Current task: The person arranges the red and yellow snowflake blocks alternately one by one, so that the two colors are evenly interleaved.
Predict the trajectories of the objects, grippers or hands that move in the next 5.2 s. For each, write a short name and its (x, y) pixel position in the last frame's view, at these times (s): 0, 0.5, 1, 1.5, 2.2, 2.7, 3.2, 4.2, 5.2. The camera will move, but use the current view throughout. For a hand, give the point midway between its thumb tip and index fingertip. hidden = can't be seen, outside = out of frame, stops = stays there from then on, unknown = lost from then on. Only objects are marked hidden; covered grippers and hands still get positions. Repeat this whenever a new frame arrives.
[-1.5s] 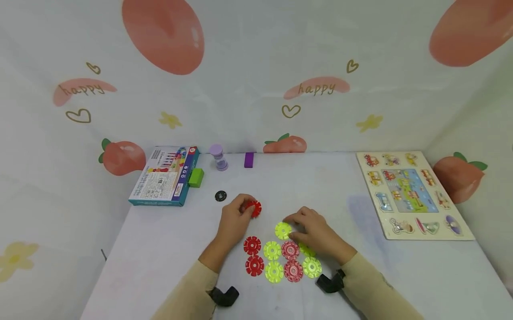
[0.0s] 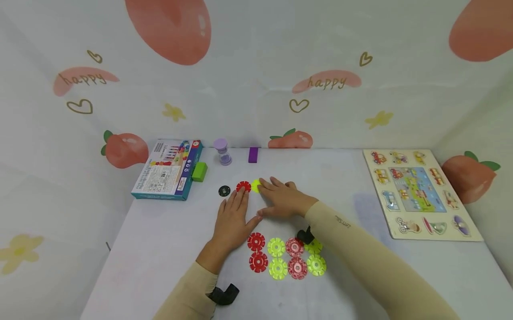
red snowflake block: (295, 248) (295, 248) (295, 248) (295, 248) (294, 246) (296, 242) (274, 189) (263, 187) (264, 188)

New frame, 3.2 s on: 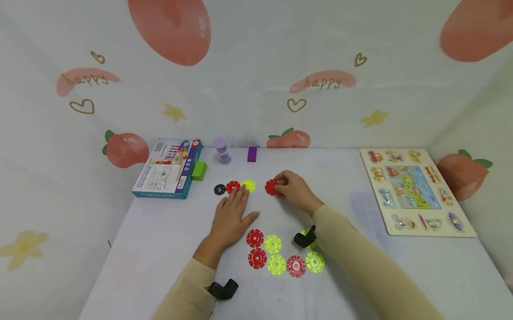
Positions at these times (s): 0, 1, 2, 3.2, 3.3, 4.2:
red snowflake block: (273, 188) (262, 186) stops
yellow snowflake block: (309, 238) (309, 238) (309, 238) (301, 241) (302, 241) (281, 184)
right hand: (273, 185) (255, 198) (300, 197) (300, 243) (301, 242) (285, 183)

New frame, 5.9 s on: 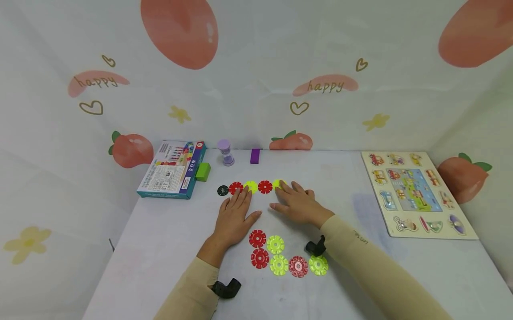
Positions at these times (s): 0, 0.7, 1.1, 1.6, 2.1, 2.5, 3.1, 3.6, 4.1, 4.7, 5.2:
red snowflake block: (298, 267) (298, 267) (298, 267) (299, 267) (303, 247) (302, 193) (297, 188) (294, 187) (293, 185) stops
right hand: (271, 198) (280, 193) (310, 225) (297, 271) (300, 241) (305, 192) (292, 197) (291, 195) (292, 198) (287, 200) (287, 198)

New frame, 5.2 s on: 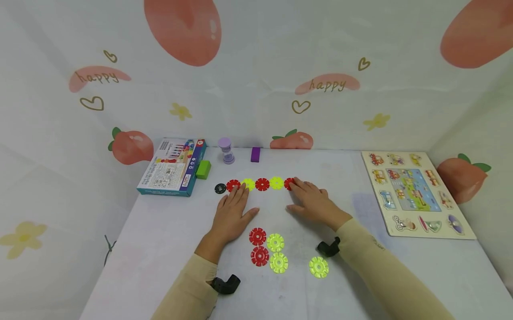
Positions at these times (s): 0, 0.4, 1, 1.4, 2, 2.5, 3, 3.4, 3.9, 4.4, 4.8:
yellow snowflake block: (319, 267) (319, 267) (320, 267) (318, 240) (311, 187) (307, 185) stops
red snowflake block: (257, 236) (257, 236) (257, 236) (257, 236) (257, 236) (257, 236) (257, 236) (257, 236) (257, 236) (264, 232) (316, 190)
right hand: (287, 197) (314, 211) (318, 268) (316, 236) (314, 186) (301, 200) (300, 200) (297, 195) (258, 231) (265, 228) (318, 188)

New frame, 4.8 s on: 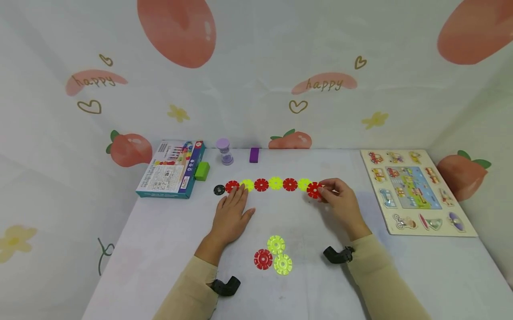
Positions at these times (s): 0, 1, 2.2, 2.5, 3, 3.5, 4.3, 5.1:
yellow snowflake block: (276, 244) (276, 244) (276, 244) (276, 245) (283, 230) (339, 188) stops
right hand: (317, 187) (315, 194) (280, 222) (270, 246) (281, 229) (340, 185) (330, 196) (325, 188)

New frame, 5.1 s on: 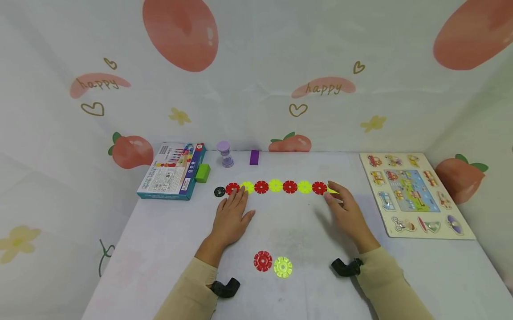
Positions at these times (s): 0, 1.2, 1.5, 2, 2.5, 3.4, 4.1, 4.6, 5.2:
red snowflake block: (263, 260) (267, 253) (299, 214) (352, 192) stops
yellow snowflake block: (282, 267) (282, 267) (282, 267) (282, 267) (282, 267) (282, 267) (282, 267) (294, 254) (365, 192)
right hand: (324, 190) (264, 253) (298, 212) (354, 192) (340, 198) (341, 191) (281, 260) (292, 251) (358, 200)

